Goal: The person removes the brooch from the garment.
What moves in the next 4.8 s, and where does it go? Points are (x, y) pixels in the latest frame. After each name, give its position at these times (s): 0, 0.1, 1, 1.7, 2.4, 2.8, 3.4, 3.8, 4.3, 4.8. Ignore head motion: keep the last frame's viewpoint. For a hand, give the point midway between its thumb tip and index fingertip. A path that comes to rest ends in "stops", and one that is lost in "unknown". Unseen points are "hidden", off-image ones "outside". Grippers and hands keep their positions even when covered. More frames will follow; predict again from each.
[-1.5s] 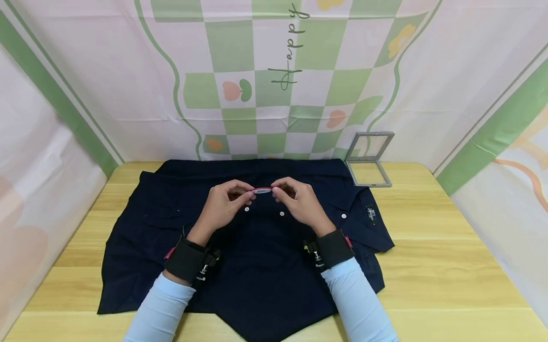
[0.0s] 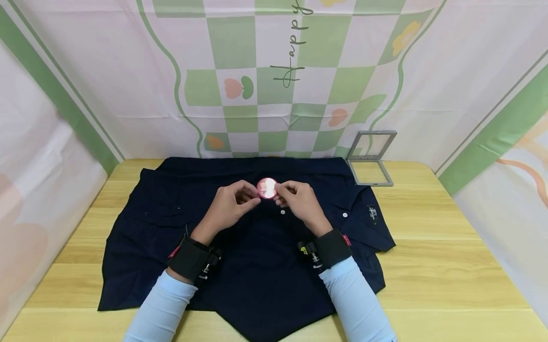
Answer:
round red brooch with yellow flower design: (267, 188) (271, 185) (287, 183) (316, 183) (360, 177) (371, 171) (375, 166) (374, 166) (370, 173) (370, 173)
left hand: (267, 198) (268, 200) (271, 202) (310, 211) (351, 218) (362, 217) (377, 213) (381, 215) (377, 217) (374, 219)
right hand: (283, 188) (288, 186) (303, 183) (334, 184) (378, 177) (392, 171) (394, 166) (393, 168) (389, 173) (388, 176)

